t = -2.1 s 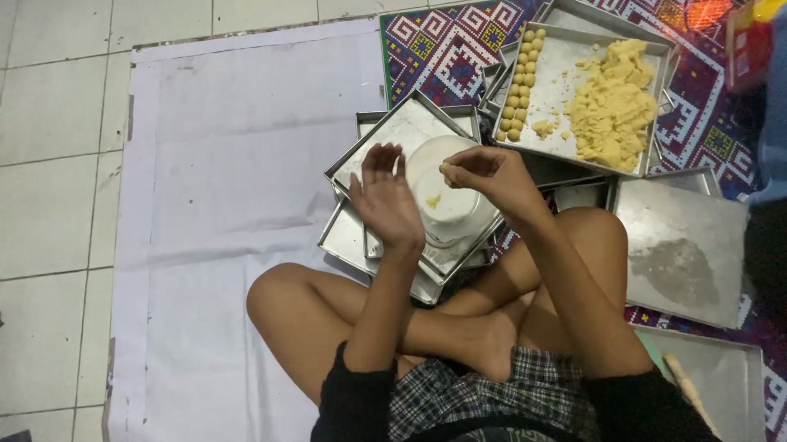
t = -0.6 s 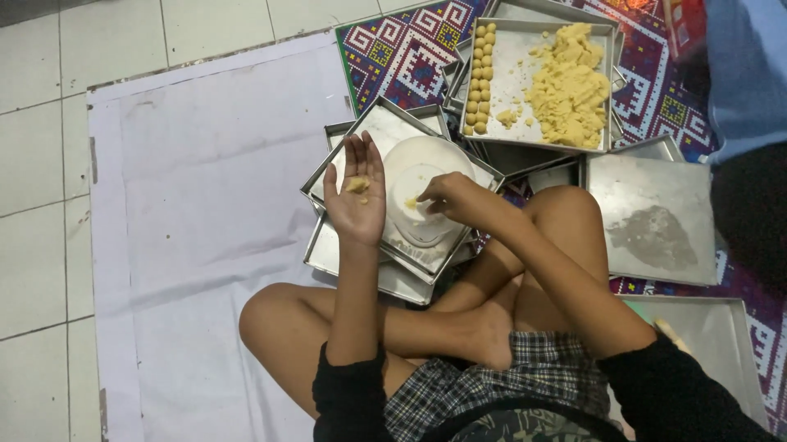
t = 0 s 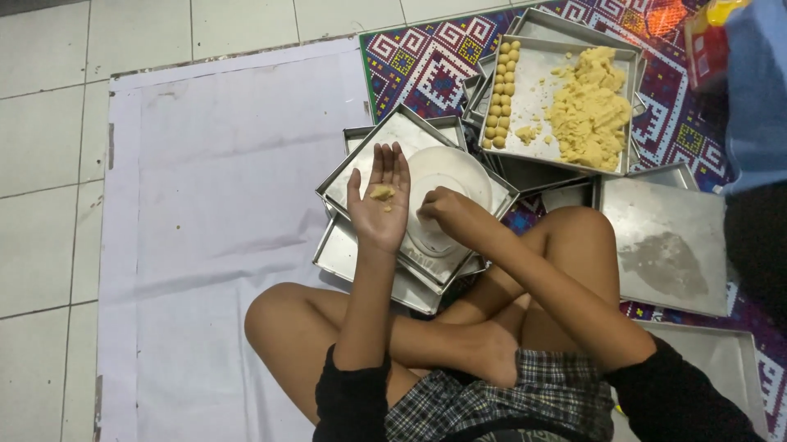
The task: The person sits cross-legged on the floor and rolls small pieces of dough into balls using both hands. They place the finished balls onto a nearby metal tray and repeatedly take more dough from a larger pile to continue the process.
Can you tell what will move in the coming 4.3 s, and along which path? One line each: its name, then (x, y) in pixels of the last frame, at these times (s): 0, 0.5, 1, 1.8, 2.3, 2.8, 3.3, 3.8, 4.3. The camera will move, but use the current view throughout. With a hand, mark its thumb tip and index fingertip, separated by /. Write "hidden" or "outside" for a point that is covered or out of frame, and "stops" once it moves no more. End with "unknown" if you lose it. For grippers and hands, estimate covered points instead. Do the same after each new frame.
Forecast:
small piece of yellow dough: (382, 192) (392, 193) (408, 196) hidden hidden hidden hidden hidden (420, 210)
tiny yellow dough crumb: (434, 195) (441, 180) hidden hidden hidden hidden hidden hidden hidden
left hand: (359, 170)/(378, 147) (367, 170)/(390, 149) (388, 173)/(421, 151) (393, 175)/(429, 155) (406, 174)/(442, 157) (421, 175)/(457, 161) (420, 179)/(463, 164) (411, 181)/(456, 168) (404, 181)/(443, 159)
right hand: (431, 215)/(423, 218) (442, 181)/(436, 171) (425, 197)/(404, 193) (416, 213)/(401, 211) (431, 205)/(413, 206) (452, 205)/(418, 211) (440, 212)/(420, 221) (437, 206)/(421, 217) (435, 213)/(415, 204)

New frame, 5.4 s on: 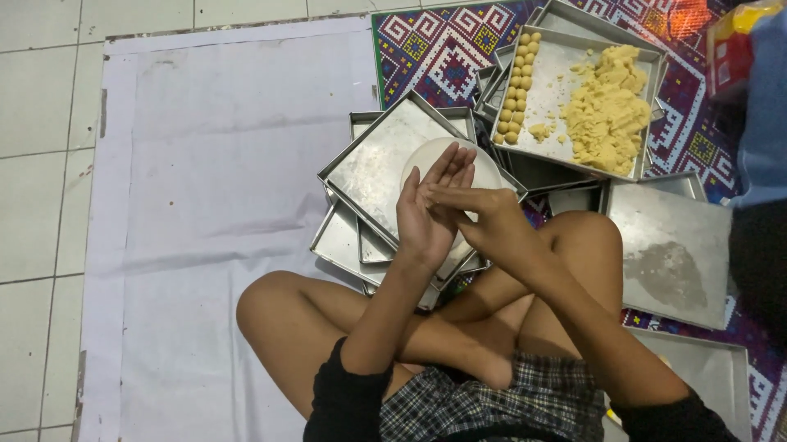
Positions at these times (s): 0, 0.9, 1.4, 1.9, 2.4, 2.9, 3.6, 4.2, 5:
left hand: (416, 167)/(457, 146) (384, 192)/(436, 155) (386, 181)/(438, 147) (393, 182)/(447, 150) (391, 179)/(442, 148) (392, 178)/(443, 148) (396, 176)/(447, 148) (406, 173)/(463, 148) (402, 171)/(458, 146)
right hand: (444, 211)/(423, 200) (436, 220)/(421, 213) (438, 217)/(427, 198) (421, 240)/(418, 195) (429, 256)/(419, 222) (448, 244)/(434, 204) (441, 248)/(430, 208) (432, 247)/(422, 202) (435, 253)/(423, 210)

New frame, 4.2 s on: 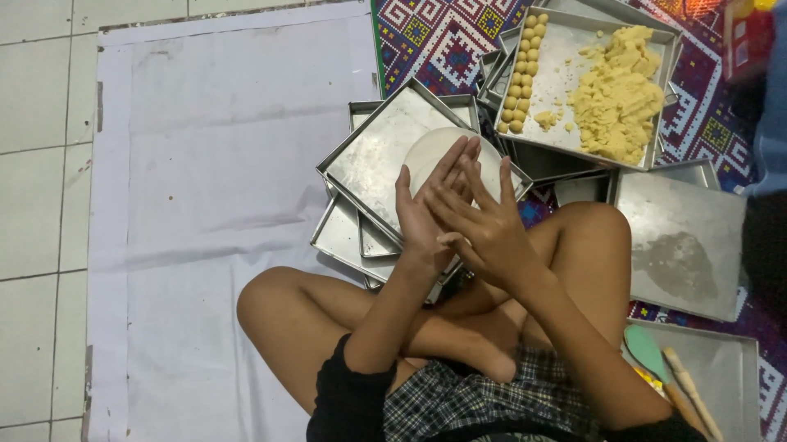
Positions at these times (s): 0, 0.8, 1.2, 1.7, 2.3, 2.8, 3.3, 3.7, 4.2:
right hand: (433, 244)/(423, 196) (436, 250)/(424, 204) (434, 253)/(423, 209) (446, 249)/(433, 209) (442, 235)/(431, 186) (446, 249)/(430, 206) (452, 236)/(444, 186) (451, 248)/(439, 195) (444, 235)/(439, 178)

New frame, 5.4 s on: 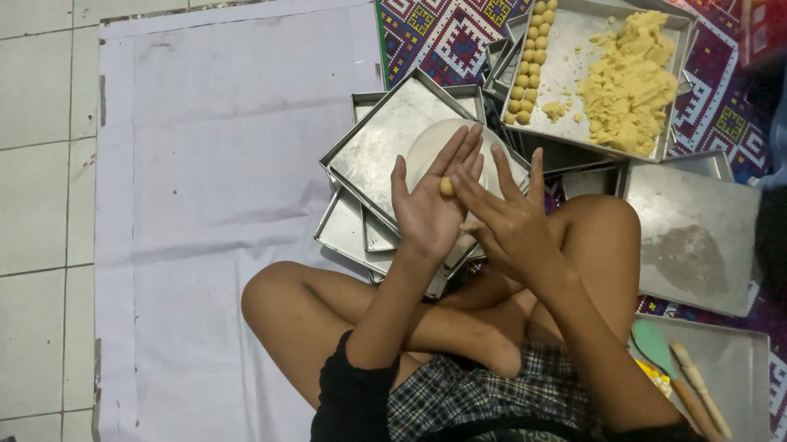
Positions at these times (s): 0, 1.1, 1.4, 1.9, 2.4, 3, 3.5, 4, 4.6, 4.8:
left hand: (399, 158)/(465, 129) (409, 160)/(474, 133) (407, 160)/(471, 133) (417, 156)/(483, 137) (423, 159)/(490, 143) (396, 162)/(450, 129) (394, 165)/(449, 129) (398, 166)/(455, 132) (410, 164)/(471, 134) (391, 162)/(450, 127)
right hand: (457, 233)/(449, 180) (454, 202)/(438, 195) (457, 200)/(432, 199) (480, 199)/(453, 202) (470, 200)/(449, 201) (458, 202)/(453, 182) (431, 240)/(422, 199) (446, 241)/(433, 203) (438, 240)/(426, 195) (455, 236)/(441, 190)

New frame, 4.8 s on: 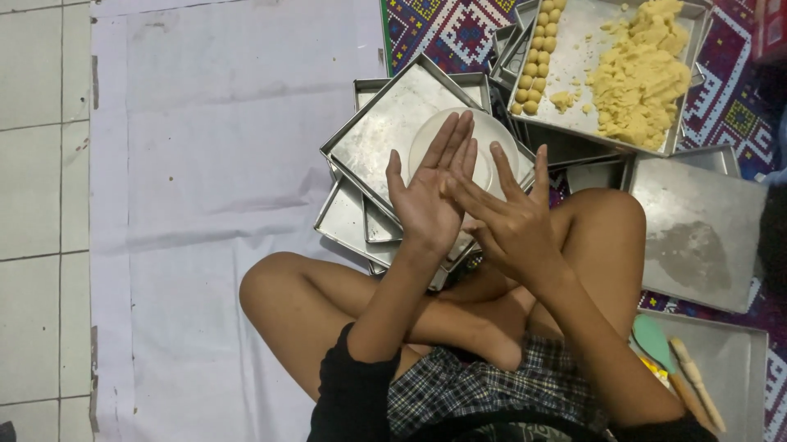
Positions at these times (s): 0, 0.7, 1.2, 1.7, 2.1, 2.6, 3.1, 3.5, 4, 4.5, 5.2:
left hand: (394, 152)/(456, 116) (402, 153)/(463, 122) (400, 153)/(462, 121) (410, 155)/(474, 125) (405, 155)/(467, 124) (400, 157)/(467, 122) (404, 160)/(464, 122) (418, 151)/(481, 127) (426, 154)/(495, 137) (424, 161)/(486, 142) (421, 157)/(485, 128)
right hand: (459, 229)/(445, 182) (447, 244)/(432, 197) (452, 234)/(437, 187) (453, 217)/(442, 170) (462, 202)/(461, 178) (446, 202)/(442, 184) (451, 198)/(434, 191) (479, 199)/(454, 191) (480, 198)/(452, 199) (469, 200)/(449, 204) (471, 216)/(461, 183)

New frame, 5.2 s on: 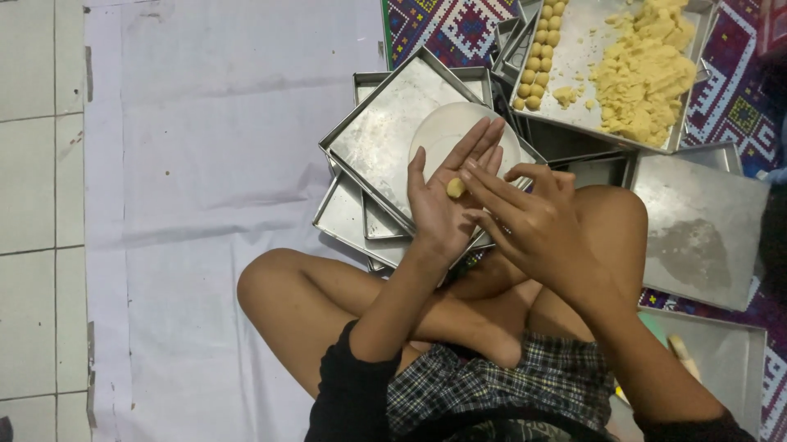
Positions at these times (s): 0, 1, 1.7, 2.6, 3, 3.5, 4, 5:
left hand: (421, 150)/(486, 121) (421, 147)/(489, 120) (402, 148)/(471, 121) (428, 154)/(500, 132) (426, 151)/(498, 129) (413, 148)/(484, 123) (407, 144)/(476, 118) (428, 150)/(500, 127)
right hand: (472, 211)/(462, 177) (451, 220)/(446, 172) (459, 227)/(448, 185) (464, 218)/(451, 172) (463, 219)/(449, 174) (461, 240)/(444, 200) (465, 235)/(450, 190) (463, 221)/(455, 172)

